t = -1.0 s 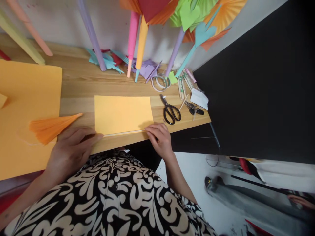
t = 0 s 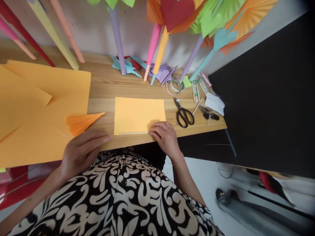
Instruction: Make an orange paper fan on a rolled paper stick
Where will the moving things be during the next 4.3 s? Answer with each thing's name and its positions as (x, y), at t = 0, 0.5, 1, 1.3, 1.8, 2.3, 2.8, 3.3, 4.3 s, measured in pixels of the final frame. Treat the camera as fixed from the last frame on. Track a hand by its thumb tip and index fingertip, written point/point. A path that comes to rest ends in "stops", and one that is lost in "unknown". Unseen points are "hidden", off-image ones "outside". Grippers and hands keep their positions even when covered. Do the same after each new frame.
long thin wooden stick: (137, 133) (172, 105) (162, 113) (157, 117) (157, 117) (158, 115) (166, 113) stops
white tape roll with green core: (177, 85) (177, 85) (177, 85) (177, 85) (177, 85) (177, 85) (177, 85) (177, 85) (170, 115)
left hand: (103, 143)/(114, 139) (80, 122)/(88, 114) (96, 117)/(96, 110) (44, 110)/(52, 100) (66, 135)/(76, 129) (100, 144)/(112, 142) (117, 138)/(125, 133) (119, 136)/(125, 133) (117, 133)/(124, 133)
right hand: (150, 131)/(150, 132) (179, 114)/(177, 111) (167, 121)/(163, 117) (161, 126)/(158, 121) (149, 126)/(142, 123) (164, 125)/(165, 120) (171, 120)/(168, 117) (188, 106)/(184, 106) (174, 116)/(173, 120)

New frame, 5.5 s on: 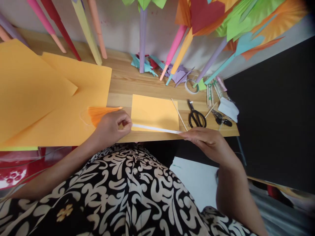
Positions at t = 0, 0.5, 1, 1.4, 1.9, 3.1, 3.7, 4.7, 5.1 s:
white tape roll with green core: (187, 135) (199, 141) (197, 140) (193, 140) hidden hidden hidden hidden hidden
left hand: (131, 123)/(127, 128) (128, 127)/(124, 132) (130, 127)/(126, 130) (128, 128)/(124, 132) (127, 129)/(123, 132) (128, 129)/(124, 131) (128, 129)/(125, 131) (129, 128)/(125, 132) (124, 126)/(116, 135)
right hand: (188, 138)/(179, 136) (195, 134)/(187, 132) (199, 134)/(184, 132) (198, 137)/(183, 132) (196, 138)/(182, 132) (193, 138)/(183, 134) (192, 140)/(182, 133) stops

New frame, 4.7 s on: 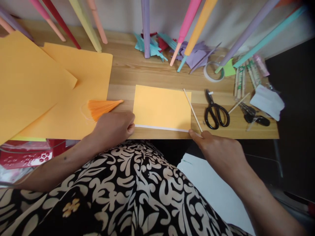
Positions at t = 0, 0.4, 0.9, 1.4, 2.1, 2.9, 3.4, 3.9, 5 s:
small orange paper rectangle: (162, 108) (162, 108) (162, 108) (162, 108) (160, 108) (157, 106) (153, 105) (154, 106) (156, 98)
white tape roll with green core: hidden hidden hidden hidden (203, 150) (196, 149) (191, 147) (187, 156) (207, 148)
left hand: (130, 124)/(126, 128) (124, 122)/(115, 131) (174, 152)/(185, 141) (148, 148)/(158, 134) (181, 139)/(183, 141) (195, 175)/(192, 169) (197, 149)/(200, 152) (199, 161)/(196, 166) (200, 144)/(215, 156)
right hand: (207, 141)/(192, 131) (206, 141)/(191, 131) (202, 141)/(192, 132) (205, 141)/(191, 131) (201, 140)/(198, 120) (192, 143)/(201, 119) (213, 134)/(207, 122) (217, 114)/(223, 103) (182, 161)/(187, 151)

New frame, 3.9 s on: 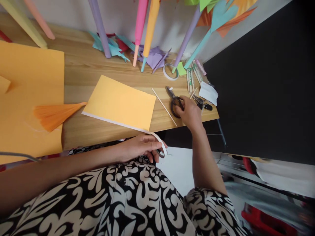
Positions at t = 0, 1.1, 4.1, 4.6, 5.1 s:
small orange paper rectangle: (121, 104) (120, 95) (113, 93) stops
white tape roll with green core: (157, 144) (170, 132) (176, 121) (178, 126) (179, 128)
large black scissors: (175, 102) hidden hidden (163, 130) (160, 137)
left hand: (166, 145)/(166, 152) (164, 131)/(175, 137) (176, 120)/(186, 117) (176, 118)/(190, 123) (174, 120)/(186, 126)
right hand: (178, 106)/(181, 97) (158, 151)/(161, 142) unknown

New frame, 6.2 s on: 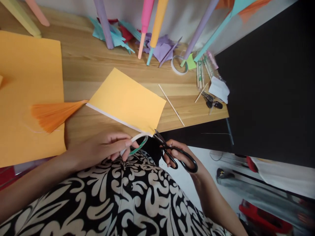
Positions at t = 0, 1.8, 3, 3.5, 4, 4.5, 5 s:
small orange paper rectangle: (127, 102) (130, 98) (130, 98) (127, 98) (136, 100) (126, 110) (127, 111)
long thin wooden stick: (171, 105) (171, 105) (172, 99) (177, 96) stops
white tape roll with green core: (135, 144) (86, 114) (75, 101) outside outside (51, 115) (112, 104)
large black scissors: (173, 151) (175, 147) (193, 103) stops
left hand: (134, 141)/(136, 151) (60, 113)/(75, 122) (39, 101)/(45, 103) unknown
right hand: (171, 150)/(162, 150) (177, 151)/(161, 143) (179, 110)/(176, 104) (145, 117)/(144, 107) (145, 123)/(141, 121) (141, 125)/(133, 120) (128, 110)/(127, 115)

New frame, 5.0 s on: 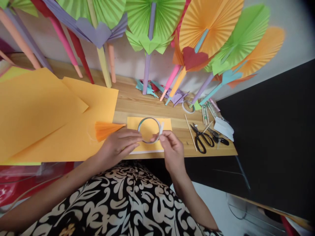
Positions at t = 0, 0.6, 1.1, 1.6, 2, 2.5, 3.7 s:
white tape roll with green core: (150, 130) (163, 131) (162, 131) (164, 131) (160, 129) (158, 132) hidden
pleated orange paper piece: (107, 130) (116, 127) (118, 128) (104, 113) (97, 117) stops
left hand: (137, 142)/(144, 141) (113, 128)/(122, 118) (116, 130)/(122, 119) (105, 114)/(113, 105) (129, 123)/(131, 118) (142, 127)/(141, 131) (125, 118)/(123, 122)
right hand: (159, 136)/(156, 139) (169, 138)/(167, 139) (166, 137)/(165, 138) (167, 137)/(166, 137) (160, 139)/(156, 137) (160, 140)/(155, 134) (186, 122)/(175, 120)

